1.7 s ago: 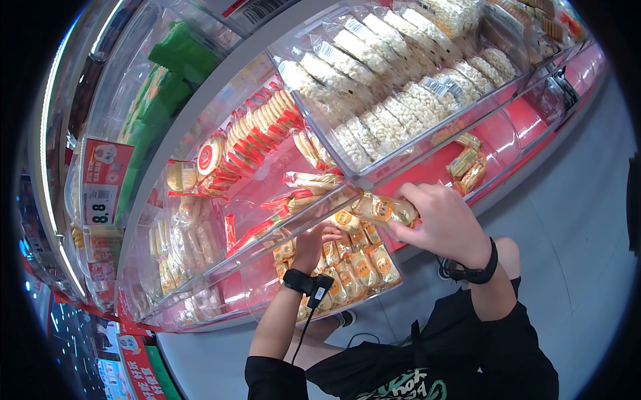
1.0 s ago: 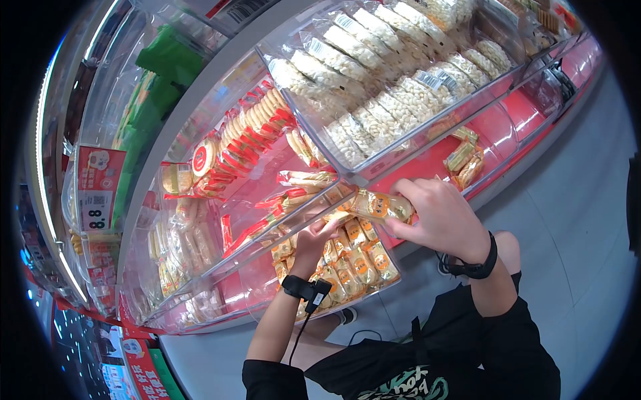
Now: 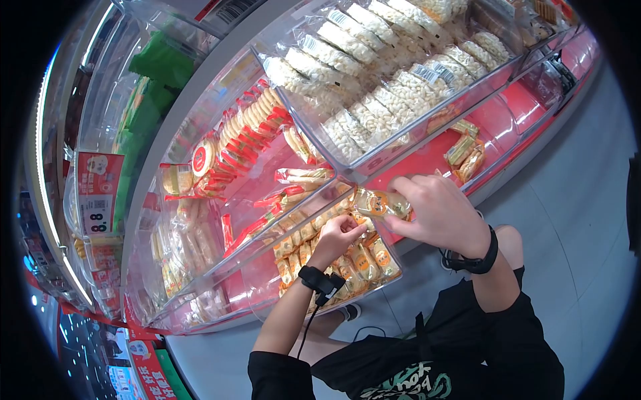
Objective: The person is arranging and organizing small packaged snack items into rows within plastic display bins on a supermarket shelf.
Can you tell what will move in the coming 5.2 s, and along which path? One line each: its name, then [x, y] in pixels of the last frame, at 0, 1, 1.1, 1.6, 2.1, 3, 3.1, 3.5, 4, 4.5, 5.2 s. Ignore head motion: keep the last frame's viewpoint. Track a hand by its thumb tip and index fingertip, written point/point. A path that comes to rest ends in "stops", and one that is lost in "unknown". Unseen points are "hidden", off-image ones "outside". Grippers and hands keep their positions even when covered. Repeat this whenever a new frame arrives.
gold and orange snack packet: [382, 204] [339, 238] [336, 233] [348, 226] stops
gold and orange snack packet: hidden [434, 186] [434, 186] [434, 186] [411, 208] [403, 189] [400, 211] [351, 257] [319, 234] [332, 236] [331, 235]
left hand: [365, 225]/[355, 233] [324, 230]/[336, 232] [322, 226]/[329, 230] [345, 220]/[337, 211] [344, 223]/[340, 210] [335, 251]/[341, 245] [339, 257]/[345, 250] [339, 260]/[342, 236] [307, 232]/[308, 234] [325, 232]/[316, 219] [325, 238]/[308, 220]
right hand: [394, 219]/[401, 194] [371, 244]/[383, 217] [388, 196]/[404, 186] [411, 184]/[419, 174] [414, 197]/[422, 186] [426, 188]/[424, 185] [430, 196]/[427, 192] [393, 241]/[388, 236] [419, 164]/[417, 160] [452, 134]/[449, 129] [459, 170]/[465, 145]

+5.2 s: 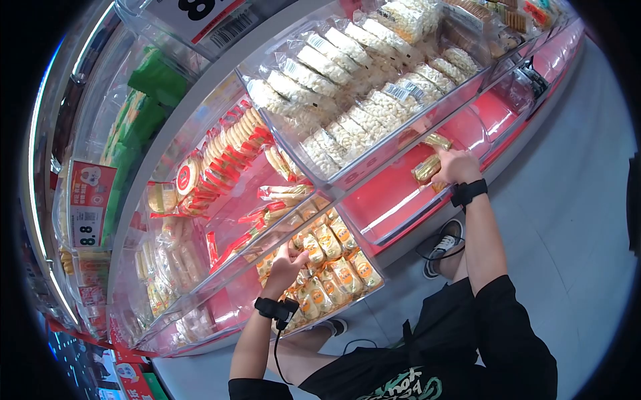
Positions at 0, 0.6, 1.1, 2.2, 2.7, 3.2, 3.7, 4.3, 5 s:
gold and orange snack packet: [441, 181] [419, 182] [324, 266] [289, 257] [299, 258] stops
gold and orange snack packet: [427, 168] [427, 168] [427, 168] [427, 168] [396, 172] [409, 188] [411, 180] [320, 276] [309, 279]
left hand: [307, 253]/[290, 237] [313, 268]/[314, 259] [347, 292]/[322, 245] [289, 254]/[289, 255] [300, 252]/[294, 258] [302, 263]/[297, 266] [296, 262]/[291, 262] [332, 294]/[312, 252] [302, 272]/[305, 268]
right hand: [434, 181]/[439, 157] [424, 181]/[424, 162] [338, 264]/[334, 241] [411, 168]/[412, 160] [421, 176]/[423, 160] [423, 185]/[424, 179] [414, 195]/[421, 184] [382, 247]/[390, 240] [344, 274]/[328, 248]

